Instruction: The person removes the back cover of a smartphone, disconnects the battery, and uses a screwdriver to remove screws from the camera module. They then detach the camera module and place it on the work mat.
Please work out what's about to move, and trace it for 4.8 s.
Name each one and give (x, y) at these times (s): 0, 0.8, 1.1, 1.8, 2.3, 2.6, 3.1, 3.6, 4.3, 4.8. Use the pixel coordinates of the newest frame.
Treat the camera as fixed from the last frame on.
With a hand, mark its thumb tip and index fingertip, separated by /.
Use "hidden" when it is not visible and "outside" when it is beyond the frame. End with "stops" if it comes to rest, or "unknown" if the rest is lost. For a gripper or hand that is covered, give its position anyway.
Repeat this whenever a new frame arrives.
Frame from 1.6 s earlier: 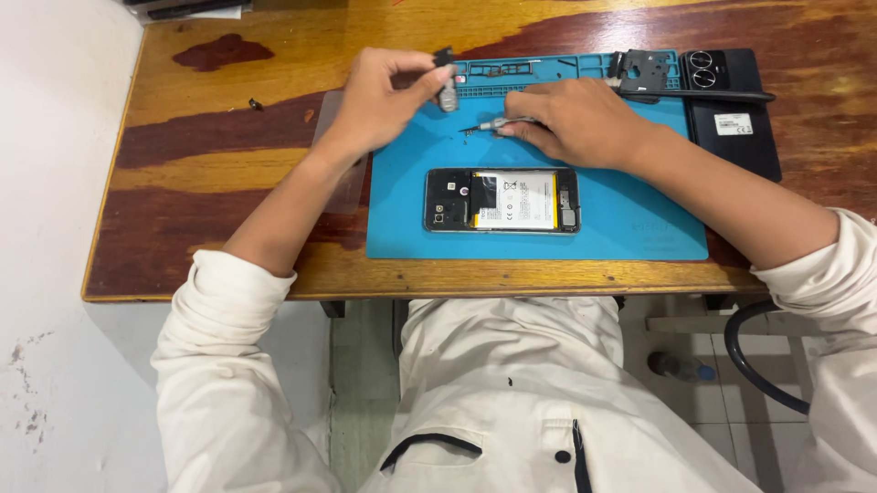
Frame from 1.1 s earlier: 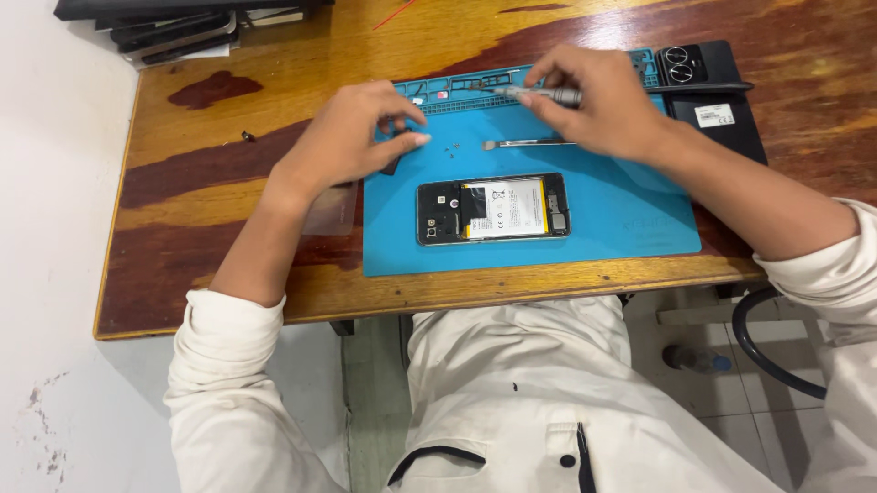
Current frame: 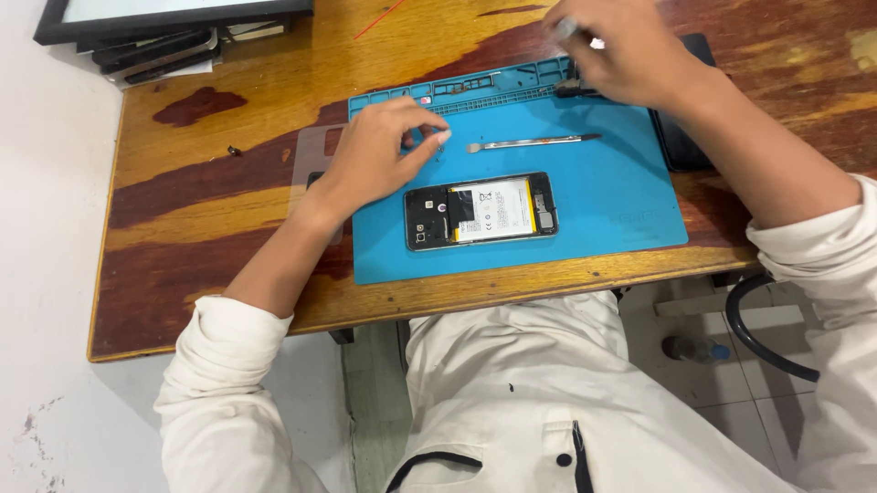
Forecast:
gray precision screwdriver: hidden (579, 63) (596, 54) (612, 47) (616, 48) (618, 44) (591, 57) (544, 106) (481, 89) (479, 101)
small black and silver speaker module: hidden (390, 150) (422, 131) (513, 79) (560, 77) (539, 79) (482, 121) (398, 104) (424, 100) (373, 101)
left hand: (459, 130)/(459, 119) (404, 195)/(424, 125) (456, 90)/(444, 80) (521, 86)/(522, 78) (558, 82)/(563, 80) (549, 78)/(544, 65) (474, 126)/(469, 121) (420, 66)/(418, 42) (443, 62)/(448, 44) (393, 48)/(397, 42)

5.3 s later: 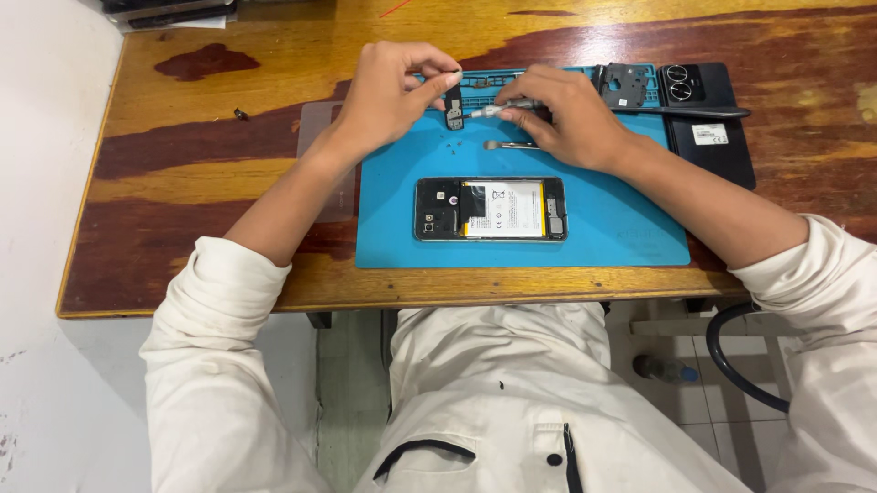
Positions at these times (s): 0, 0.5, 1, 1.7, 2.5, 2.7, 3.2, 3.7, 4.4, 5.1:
gray precision screwdriver: (510, 107) (504, 116) (529, 100) (555, 104) (557, 108) (560, 110) (599, 80) (645, 42) (648, 68) (655, 64)
small black and silver speaker module: (454, 105) (427, 83) hidden hidden hidden hidden hidden (406, 129) stops
left hand: (475, 68)/(475, 58) (442, 39)/(447, 33) (449, 132)/(456, 112) (483, 142)/(481, 111) (486, 93)/(483, 106) (488, 92)/(484, 104) (515, 92)/(511, 99) (527, 61)/(535, 81) (526, 70)/(539, 91) (530, 81)/(538, 95)
right hand: (486, 112)/(482, 94) (484, 119)/(479, 104) (500, 108)/(496, 89) (526, 111)/(524, 91) (548, 107)/(554, 96) (548, 110)/(554, 98) (578, 89)/(613, 60) (630, 50)/outside (628, 80)/(713, 13) (627, 74)/(706, 12)

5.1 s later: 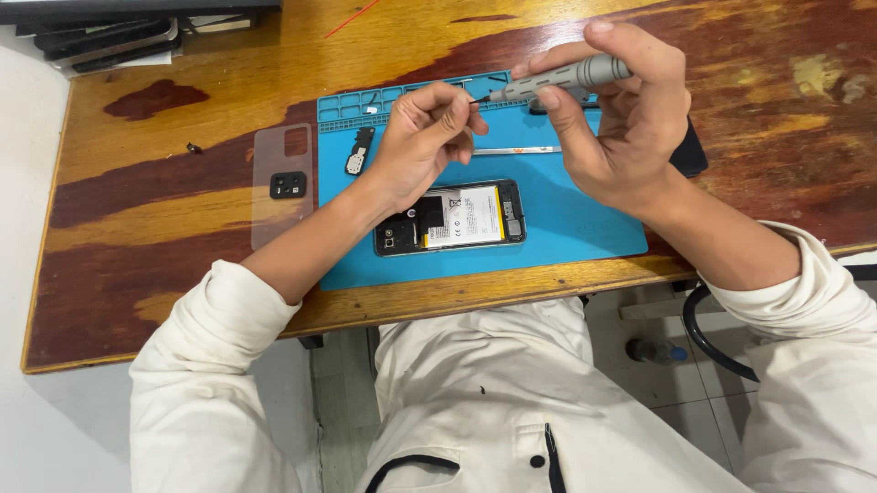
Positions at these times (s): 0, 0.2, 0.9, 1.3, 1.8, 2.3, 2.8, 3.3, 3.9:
gray precision screwdriver: (562, 79) (561, 71) (532, 118) (528, 122) (524, 134) (514, 136) (521, 136) (535, 127) (569, 114)
left hand: (464, 98)/(475, 110) (494, 135)/(494, 133) (510, 179)/(515, 179) (507, 175)/(514, 173) (404, 111)/(417, 99) (384, 144)/(390, 131) (398, 148)/(398, 140) (456, 92)/(452, 106) (458, 105)/(469, 123)
right hand: (542, 89)/(594, 31) (543, 90)/(595, 19) (524, 146)/(540, 98) (522, 148)/(532, 102) (530, 150)/(532, 109) (529, 158)/(527, 121) (531, 169)/(535, 127) (540, 148)/(554, 103) (556, 128)/(625, 90)

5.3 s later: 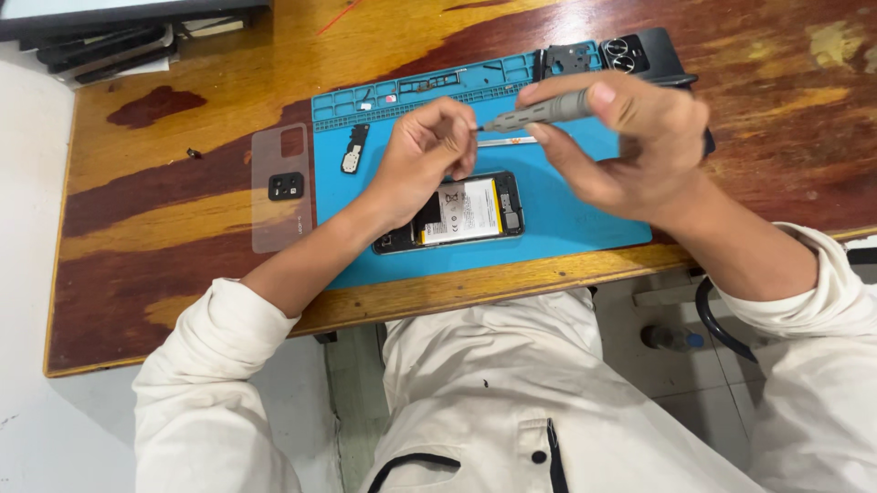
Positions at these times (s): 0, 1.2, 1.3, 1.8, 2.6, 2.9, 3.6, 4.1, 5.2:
gray precision screwdriver: (544, 111) (540, 195) (531, 195) (524, 201) (525, 190) (529, 192) (557, 159) (564, 154) (578, 193)
left hand: (468, 127)/(478, 138) (511, 239)/(516, 218) (499, 251)/(510, 195) (510, 248)/(515, 180) (510, 252)/(517, 179) (504, 255)/(520, 185) (376, 146)/(386, 125) (393, 139)/(386, 132) (477, 189)/(479, 194)
right hand: (539, 127)/(598, 64) (540, 211)/(552, 171) (536, 221)/(545, 176) (548, 226)/(534, 183) (540, 228)/(535, 172) (543, 223)/(540, 178) (557, 167)/(593, 135) (566, 157)/(608, 122) (590, 193)/(663, 188)

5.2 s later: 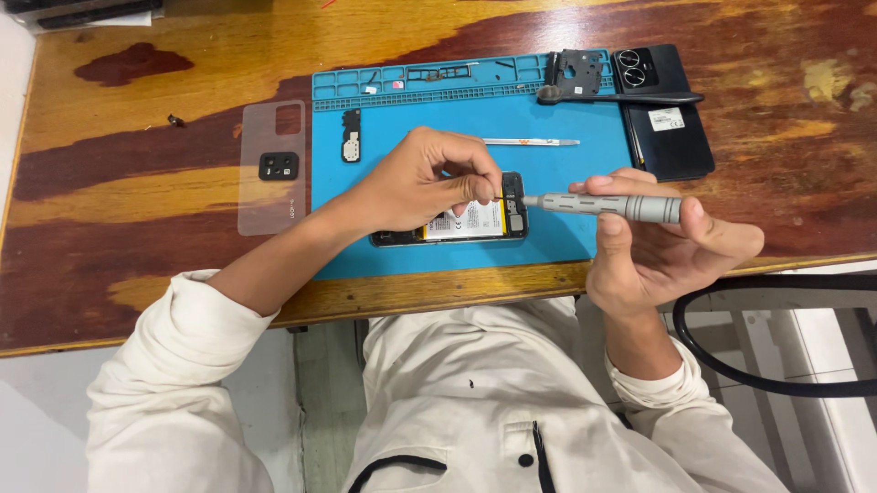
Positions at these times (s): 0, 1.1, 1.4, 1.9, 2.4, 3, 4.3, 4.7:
gray precision screwdriver: (603, 205) (593, 192) (602, 184) (624, 221) (620, 217) (619, 212) (563, 184) (561, 182)
left hand: (496, 191)/(495, 197) (519, 206)/(522, 203) (524, 210)/(522, 204) (512, 213)/(510, 202) (517, 209)/(512, 197) (511, 201)/(510, 191) (513, 212)/(518, 204) (512, 213)/(518, 206)
right hand: (614, 206)/(690, 208) (591, 195)/(644, 183) (603, 188)/(658, 177) (630, 220)/(714, 215) (624, 219)/(710, 221) (623, 210)/(702, 216) (558, 191)/(589, 170) (554, 189)/(583, 166)

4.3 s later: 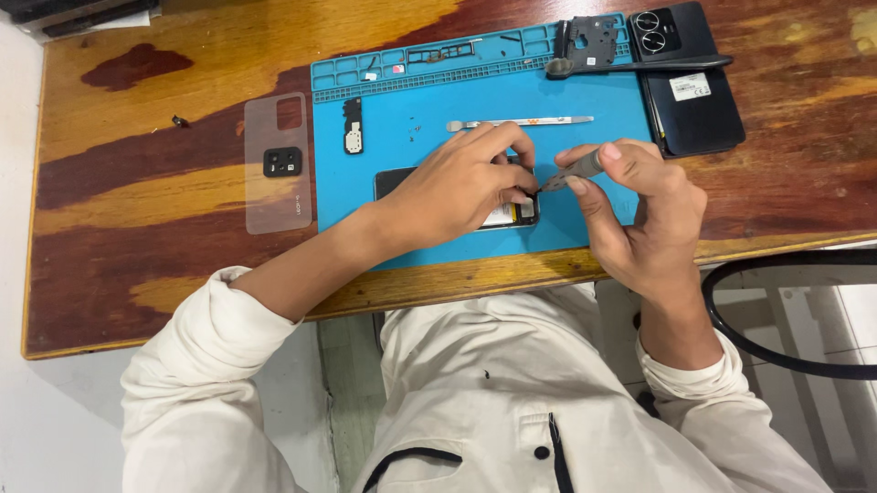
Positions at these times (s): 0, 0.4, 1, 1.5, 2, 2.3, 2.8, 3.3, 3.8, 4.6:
gray precision screwdriver: (575, 170) (573, 168) (554, 172) (551, 167) (570, 161) (566, 161) (618, 157) (606, 170) (597, 165) (599, 167)
left hand: (524, 200)/(529, 192) (523, 201)/(529, 193) (540, 236)/(534, 175) (523, 207)/(526, 152) (409, 124)/(416, 108) (414, 111)/(405, 100) (490, 145)/(492, 147) (497, 125)/(499, 160) (499, 128)/(501, 161) (500, 137)/(504, 165)
right hand: (570, 176)/(603, 154) (567, 175)/(597, 150) (550, 185)/(570, 148) (545, 190)/(565, 159) (547, 181)/(584, 133) (549, 177)/(590, 136) (616, 155)/(703, 147) (606, 165)/(685, 192) (598, 161)/(675, 182) (596, 163)/(674, 180)

